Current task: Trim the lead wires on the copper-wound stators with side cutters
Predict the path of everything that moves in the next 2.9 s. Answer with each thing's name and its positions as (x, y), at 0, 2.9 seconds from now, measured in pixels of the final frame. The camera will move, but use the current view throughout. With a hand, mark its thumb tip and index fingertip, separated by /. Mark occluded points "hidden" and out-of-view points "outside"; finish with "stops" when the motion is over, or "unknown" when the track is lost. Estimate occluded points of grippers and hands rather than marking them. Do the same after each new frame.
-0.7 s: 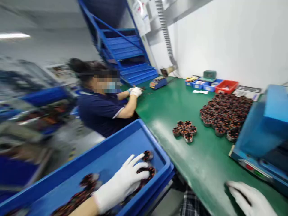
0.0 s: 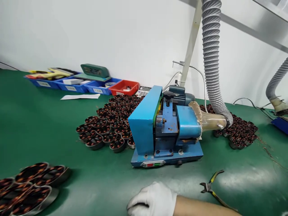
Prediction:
right hand: outside/(125, 212) (128, 197)/(126, 185)

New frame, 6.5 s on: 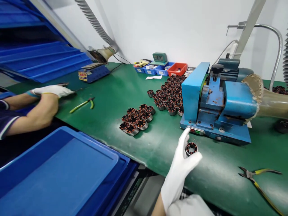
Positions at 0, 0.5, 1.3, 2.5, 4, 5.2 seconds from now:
copper-wound stator: (191, 149) (191, 149) (206, 166) (207, 166) (213, 184) (213, 181)
left hand: (198, 152)/(190, 131) (190, 161)/(184, 134) (211, 175)/(208, 150) (210, 175)/(213, 156) (211, 187)/(216, 169) (214, 189)/(224, 186)

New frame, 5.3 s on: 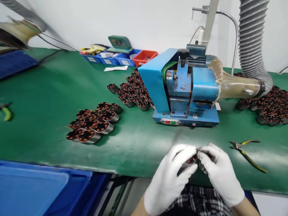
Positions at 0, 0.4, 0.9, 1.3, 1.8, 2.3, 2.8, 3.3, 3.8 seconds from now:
yellow-handled side cutters: (243, 149) (243, 149) (243, 149) (235, 169) (217, 175) (217, 169) (215, 136) outside (253, 141)
left hand: (188, 169)/(196, 162) (189, 166)/(190, 154) (199, 167)/(196, 149) (198, 166)/(203, 169) (200, 165)/(204, 170) (195, 164)/(200, 167) (186, 153)/(188, 158) unknown
right hand: (199, 155)/(197, 160) (200, 157)/(193, 160) (245, 154)/(247, 139) (233, 178)/(230, 168) (220, 191)/(217, 181) (219, 181)/(214, 183) (217, 135)/(214, 131) outside (250, 144)/(253, 137)

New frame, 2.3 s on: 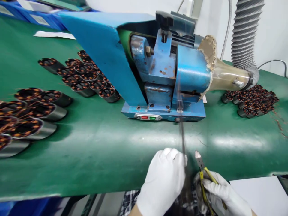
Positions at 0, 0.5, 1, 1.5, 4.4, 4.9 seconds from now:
yellow-handled side cutters: (203, 174) (203, 134) outside (235, 134) (227, 148) (220, 198)
left hand: (178, 165)/(184, 167) (167, 155)/(170, 159) unknown
right hand: (205, 182)/(199, 183) (203, 132)/(200, 127) (283, 126)/(279, 124) (231, 136)/(234, 129) (220, 149)/(216, 143) (205, 197)/(193, 188)

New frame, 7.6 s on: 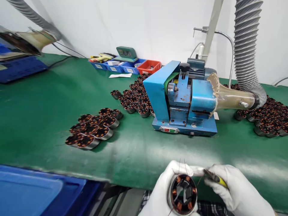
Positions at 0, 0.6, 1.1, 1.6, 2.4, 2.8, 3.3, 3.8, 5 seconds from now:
yellow-handled side cutters: (216, 179) (231, 155) stops
copper-wound stator: hidden (196, 175) (205, 174) (206, 176) (274, 151) hidden hidden hidden hidden
copper-wound stator: (104, 133) (104, 133) (104, 133) (104, 133) (104, 133) (104, 133) (98, 140) (170, 166) (180, 167)
right hand: (207, 183)/(207, 187) (199, 188)/(198, 165) (196, 184)/(208, 163) (199, 184)/(210, 165) (265, 147)/(270, 149) unknown

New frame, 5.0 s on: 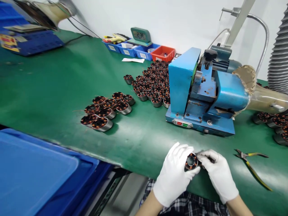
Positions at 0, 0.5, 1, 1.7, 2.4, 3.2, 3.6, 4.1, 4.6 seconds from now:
yellow-handled side cutters: (248, 160) (248, 160) (248, 160) (248, 160) (248, 160) (248, 160) (248, 160) (248, 160) (255, 161)
copper-wound stator: (191, 162) (191, 161) (198, 158) (202, 165) (209, 178) (206, 175) (200, 166) (191, 165) hidden
left hand: (196, 167)/(193, 150) (201, 178)/(194, 146) (201, 164)/(201, 157) (198, 165)/(200, 161) (197, 180)/(207, 167) (207, 187)/(212, 178) (197, 173)/(209, 171) (194, 171)/(196, 159) (201, 165)/(205, 165)
right hand: (197, 156)/(195, 161) (214, 167)/(207, 157) unknown

